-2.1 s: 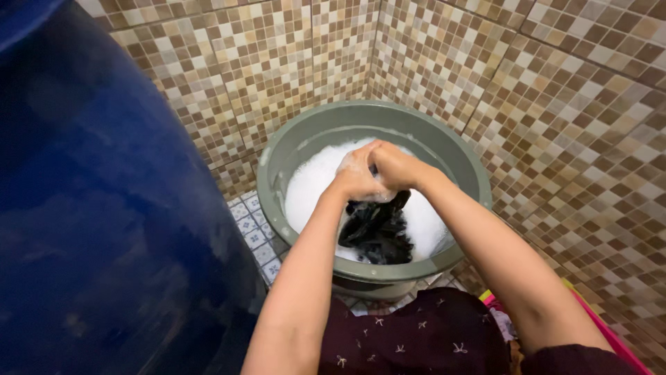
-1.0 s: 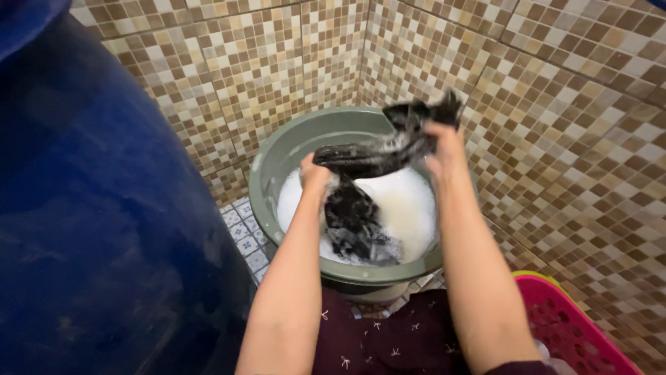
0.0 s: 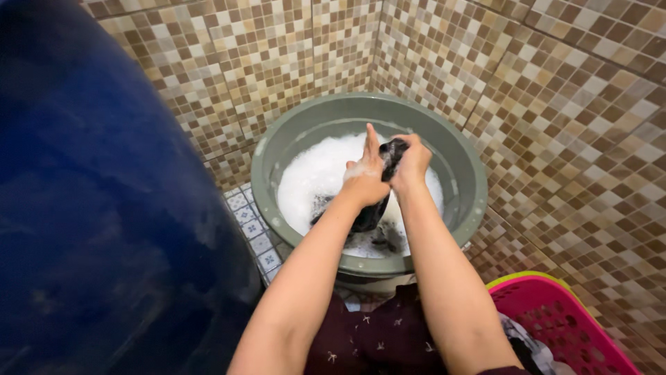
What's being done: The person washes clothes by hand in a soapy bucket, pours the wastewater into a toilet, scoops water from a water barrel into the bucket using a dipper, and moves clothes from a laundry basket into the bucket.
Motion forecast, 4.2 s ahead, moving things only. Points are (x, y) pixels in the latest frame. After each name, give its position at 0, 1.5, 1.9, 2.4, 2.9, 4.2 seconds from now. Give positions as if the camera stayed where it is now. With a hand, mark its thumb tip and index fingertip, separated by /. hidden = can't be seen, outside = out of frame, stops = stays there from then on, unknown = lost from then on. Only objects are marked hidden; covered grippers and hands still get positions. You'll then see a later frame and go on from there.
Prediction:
black garment: (375, 203) (353, 199) (359, 178) (362, 171) (401, 142) (377, 162)
left hand: (385, 184)/(375, 128) (378, 163)/(368, 158) (382, 159)/(385, 139) (367, 123)/(351, 121) (390, 172)/(379, 133) (385, 120)/(384, 128)
right hand: (401, 132)/(392, 133) (371, 150)/(375, 139) (382, 134)/(356, 138) (343, 164)/(350, 153) (390, 129)/(396, 131) (376, 143)/(362, 134)

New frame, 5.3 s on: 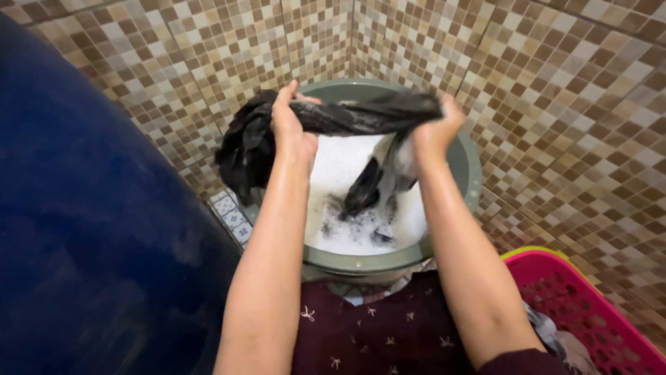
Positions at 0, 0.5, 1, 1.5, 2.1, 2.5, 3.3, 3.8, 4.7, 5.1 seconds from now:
black garment: (349, 118) (361, 179) (341, 145) (360, 69) (347, 134) (348, 168) (356, 209) (355, 188) (363, 132) (353, 127)
left hand: (288, 80)/(296, 94) (369, 161)/(361, 97) (324, 94)/(316, 65) outside (338, 75)/(350, 60) (335, 93)/(337, 85) (351, 156)/(355, 153) (338, 137)/(344, 125) (372, 157)/(368, 136) (361, 155)/(364, 140)
right hand: (430, 96)/(426, 97) (374, 111)/(377, 94) (343, 144)/(345, 128) (403, 6)/outside (367, 118)/(352, 67) (342, 145)/(339, 120) (354, 177)/(348, 168) (349, 156)/(356, 135) (347, 142)/(350, 119) (357, 112)/(357, 80)

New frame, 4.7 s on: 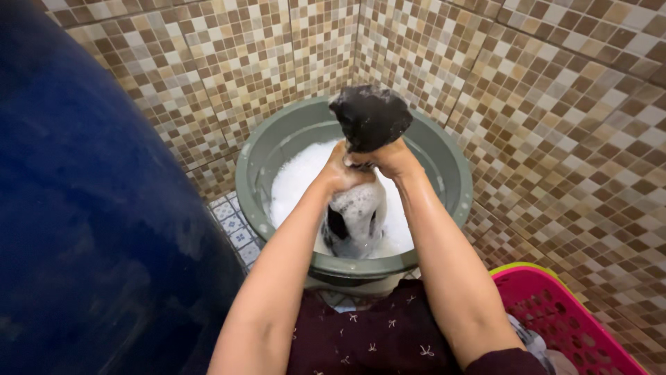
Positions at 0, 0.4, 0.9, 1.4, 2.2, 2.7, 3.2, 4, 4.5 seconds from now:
black garment: (364, 151) (354, 145) (340, 125) (403, 115) (347, 148) (323, 131) (360, 132) (336, 132) (348, 140)
left hand: (372, 174)/(369, 155) (361, 171)/(365, 158) (369, 131)/(344, 105) (390, 222)/(384, 155) (373, 175)/(375, 151) (358, 130)/(342, 122) (398, 186)/(391, 143) (381, 143)/(374, 147) (388, 141)/(385, 136)
right hand: (349, 159)/(353, 139) (359, 131)/(361, 103) (330, 163)/(331, 140) (407, 124)/(414, 117) (365, 141)/(362, 121) (330, 174)/(330, 153) (383, 127)/(389, 110) (347, 164)/(349, 146) (374, 132)/(384, 118)

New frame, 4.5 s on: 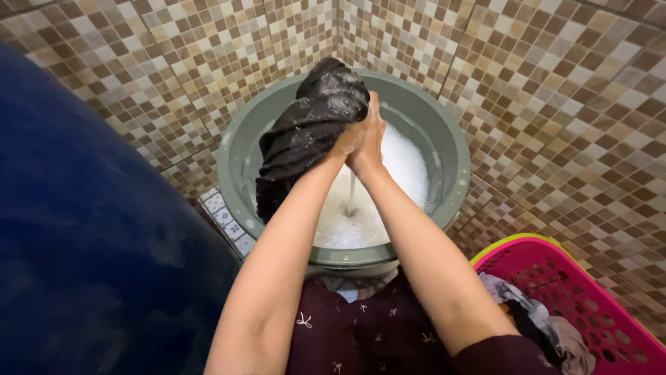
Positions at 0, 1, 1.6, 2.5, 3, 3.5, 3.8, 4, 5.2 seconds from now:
black garment: (312, 127) (436, 130) (603, 283) (513, 334) hidden hidden hidden hidden hidden
left hand: (363, 114)/(359, 108) (485, 178)/(478, 138) (655, 343)/(629, 324) (418, 175)/(415, 153) (297, 192)/(297, 186) (295, 195)/(295, 191) (307, 197)/(309, 193) (312, 195)/(315, 174) (346, 198)/(348, 187)
right hand: (345, 109)/(354, 91) (453, 161)/(474, 137) (626, 317)/(646, 300) (444, 188)/(440, 180) (318, 244)/(290, 242) (349, 198)/(332, 181) (330, 222)/(309, 205) (326, 203)/(305, 183) (352, 204)/(341, 195)

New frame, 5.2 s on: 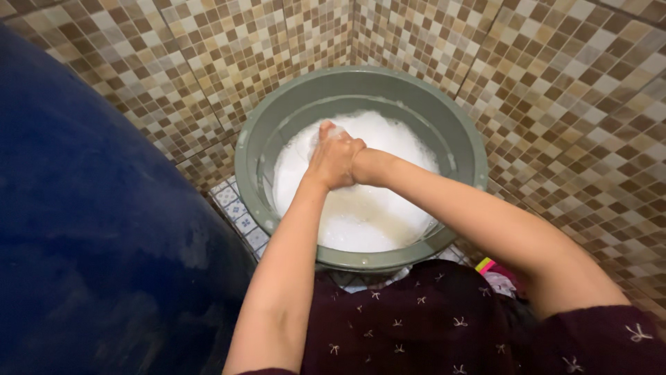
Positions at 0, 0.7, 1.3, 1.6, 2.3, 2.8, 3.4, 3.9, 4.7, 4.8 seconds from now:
left hand: (359, 167)/(361, 156) (360, 156)/(361, 157) (388, 167)/(388, 156) (376, 166)/(373, 147) (384, 131)/(392, 119) (400, 169)/(406, 145) (376, 152)/(372, 157) (353, 150)/(354, 159) (367, 167)/(378, 173) (366, 165)/(379, 173)
right hand: (363, 177)/(352, 167) (363, 208)/(324, 172) (357, 189)/(351, 179) (362, 173)/(351, 164) (381, 132)/(375, 129) (367, 145)/(371, 145) (388, 155)/(382, 154) (385, 97)/(378, 106) (352, 185)/(337, 176) (354, 183)/(339, 177)

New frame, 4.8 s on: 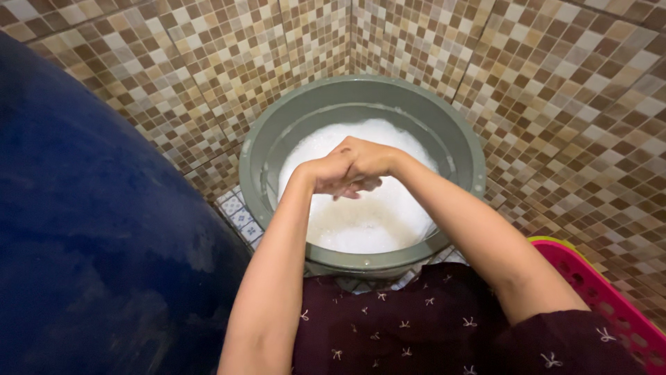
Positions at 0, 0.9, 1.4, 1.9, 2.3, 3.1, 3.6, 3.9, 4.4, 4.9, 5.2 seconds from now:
left hand: (360, 169)/(372, 177) (361, 152)/(360, 167) (360, 136)/(355, 144) (386, 173)/(379, 151) (389, 174)/(385, 156) (368, 165)/(361, 159) (362, 148)/(354, 146) (341, 137)/(342, 147) (345, 139)/(357, 146) (351, 139)/(353, 159) (353, 148)/(357, 165)
right hand: (346, 186)/(332, 181) (348, 183)/(345, 182) (352, 150)/(340, 151) (360, 168)/(354, 163) (366, 171)/(356, 180) (363, 165)/(359, 166) (361, 151)/(363, 143) (345, 130)/(344, 129) (332, 213)/(322, 214) (341, 179)/(350, 173) (355, 168)/(343, 175)

